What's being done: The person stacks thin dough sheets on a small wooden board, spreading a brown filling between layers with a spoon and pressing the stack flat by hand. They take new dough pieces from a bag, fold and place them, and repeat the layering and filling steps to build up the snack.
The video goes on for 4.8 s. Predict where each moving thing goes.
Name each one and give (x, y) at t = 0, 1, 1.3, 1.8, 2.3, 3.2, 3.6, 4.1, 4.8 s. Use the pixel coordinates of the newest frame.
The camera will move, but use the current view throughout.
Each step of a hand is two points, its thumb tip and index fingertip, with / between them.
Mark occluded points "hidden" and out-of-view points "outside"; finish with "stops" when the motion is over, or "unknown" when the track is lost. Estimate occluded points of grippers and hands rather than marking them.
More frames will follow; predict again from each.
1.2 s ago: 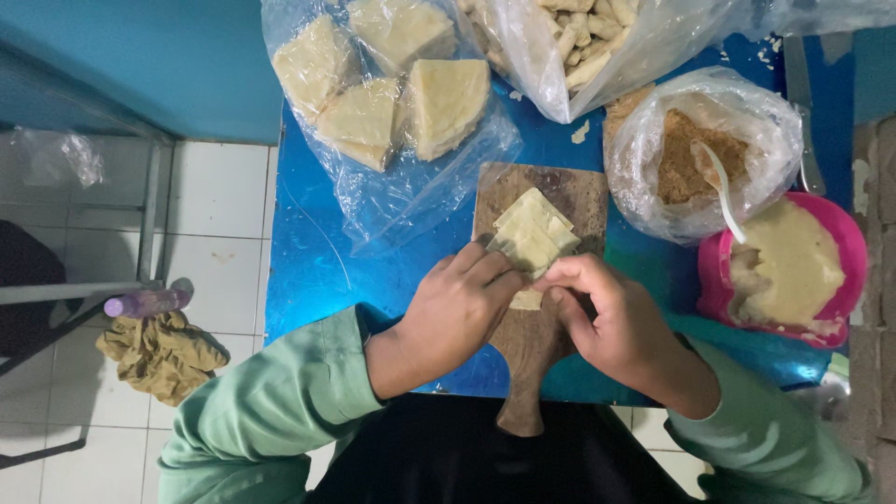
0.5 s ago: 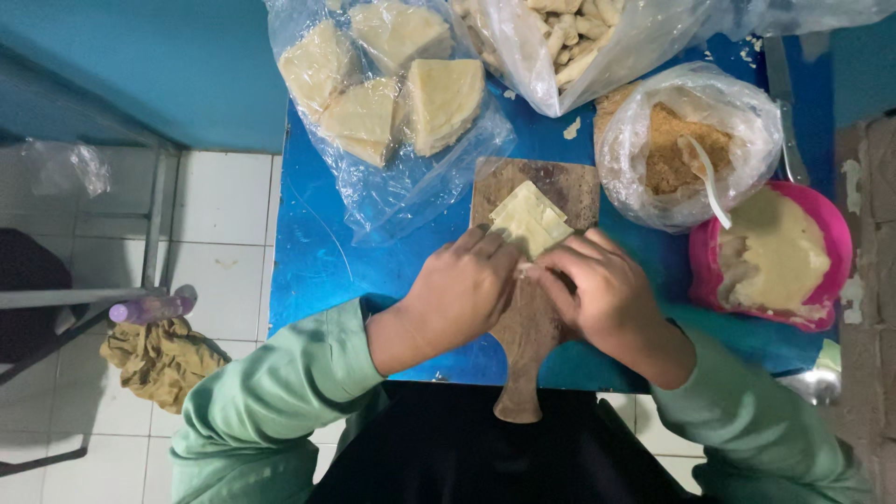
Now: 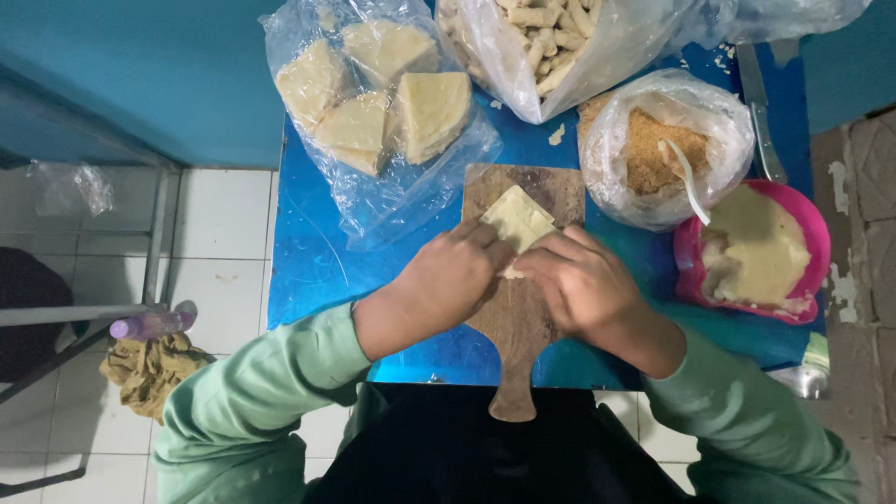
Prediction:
thin dough wrapper: (517, 230) (516, 226) (513, 225) (513, 222) (513, 216) (534, 227) hidden hidden hidden
white plastic spoon: (689, 178) (689, 178) (689, 178) (689, 178) (689, 178) (689, 178) (689, 175) (691, 160) (692, 158)
left hand: (491, 281)/(509, 251) (492, 251)/(497, 248) (496, 266)/(503, 251) (491, 253)/(503, 234) (493, 242)/(498, 226) (533, 252)/(533, 227) (570, 50)/(603, 6) (575, 125)/(589, 102) (487, 257)/(478, 232)
right hand: (536, 277)/(522, 265) (521, 263)/(525, 257) (521, 260)/(520, 255) (525, 249)/(522, 243) (528, 253)/(516, 230) (568, 229)/(568, 205) (673, 209)/(694, 175) (694, 170)/(701, 160) (720, 154)/(707, 153)

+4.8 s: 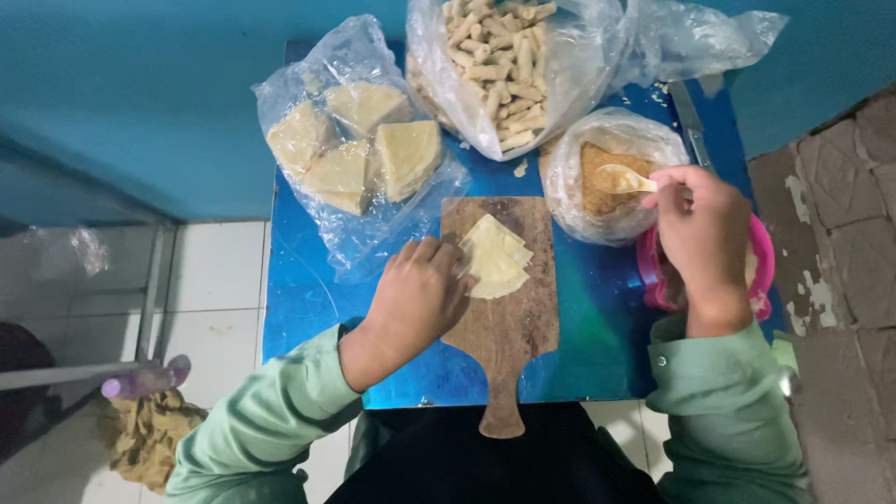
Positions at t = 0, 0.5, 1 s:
white plastic spoon: (641, 183) (639, 189) (582, 225)
right hand: (662, 178)/(652, 177) (665, 181)/(656, 182) (616, 216)/(604, 214)

